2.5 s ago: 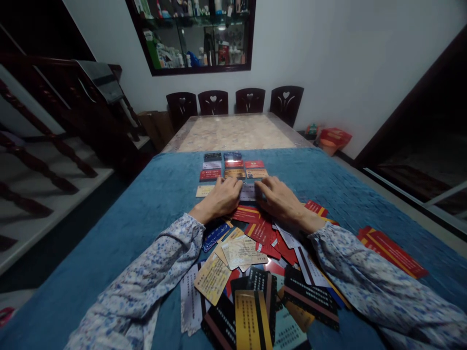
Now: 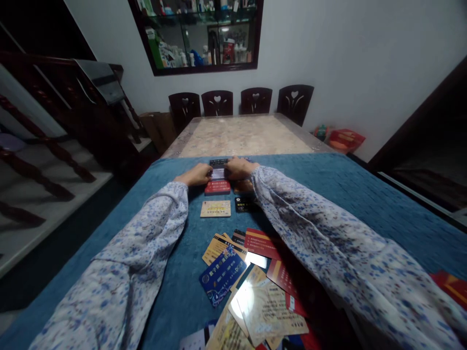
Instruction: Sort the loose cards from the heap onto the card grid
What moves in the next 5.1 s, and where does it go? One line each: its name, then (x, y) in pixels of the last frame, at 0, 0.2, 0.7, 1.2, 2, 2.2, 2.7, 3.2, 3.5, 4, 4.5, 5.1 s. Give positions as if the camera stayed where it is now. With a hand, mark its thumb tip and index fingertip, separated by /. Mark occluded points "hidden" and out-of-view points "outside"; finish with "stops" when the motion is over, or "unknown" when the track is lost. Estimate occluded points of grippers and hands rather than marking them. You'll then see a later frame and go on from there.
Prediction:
red card with gold stripe: (261, 243) (261, 243) (261, 243) (261, 243) (261, 243) (261, 243) (261, 243) (261, 243) (261, 243) (266, 241) (266, 241) (261, 230)
left hand: (209, 179)/(211, 178) (209, 179)/(212, 177) (209, 179)/(213, 177) (209, 179)/(214, 175) (204, 174)/(206, 179) (208, 176)/(210, 182) (224, 199)/(231, 200) (257, 225)/(264, 227) (264, 238)/(261, 238) (257, 251)/(252, 244) (255, 248)/(252, 245) (245, 231)/(257, 233)

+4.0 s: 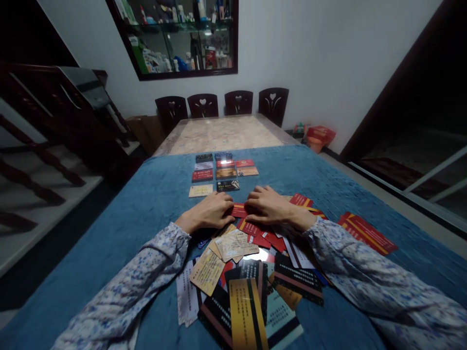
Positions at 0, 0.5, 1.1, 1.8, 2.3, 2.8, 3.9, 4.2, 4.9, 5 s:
red card with gold stripe: (240, 211) (239, 211) (236, 204) (236, 199) (240, 198) (243, 193) (231, 196) stops
left hand: (233, 218)/(230, 215) (232, 216)/(230, 216) (224, 205)/(233, 207) (226, 199)/(234, 198) (227, 198)/(232, 201) (230, 198)/(237, 197) (223, 199)/(230, 199) (219, 198)/(227, 195) (219, 203)/(228, 191) (219, 202)/(228, 190)
right hand: (245, 219)/(248, 210) (244, 218)/(247, 213) (247, 203)/(247, 206) (251, 199)/(246, 201) (250, 201)/(248, 199) (251, 194)/(248, 196) (237, 196)/(234, 195) (242, 196)/(236, 192) (241, 201)/(236, 189) (242, 200)/(236, 189)

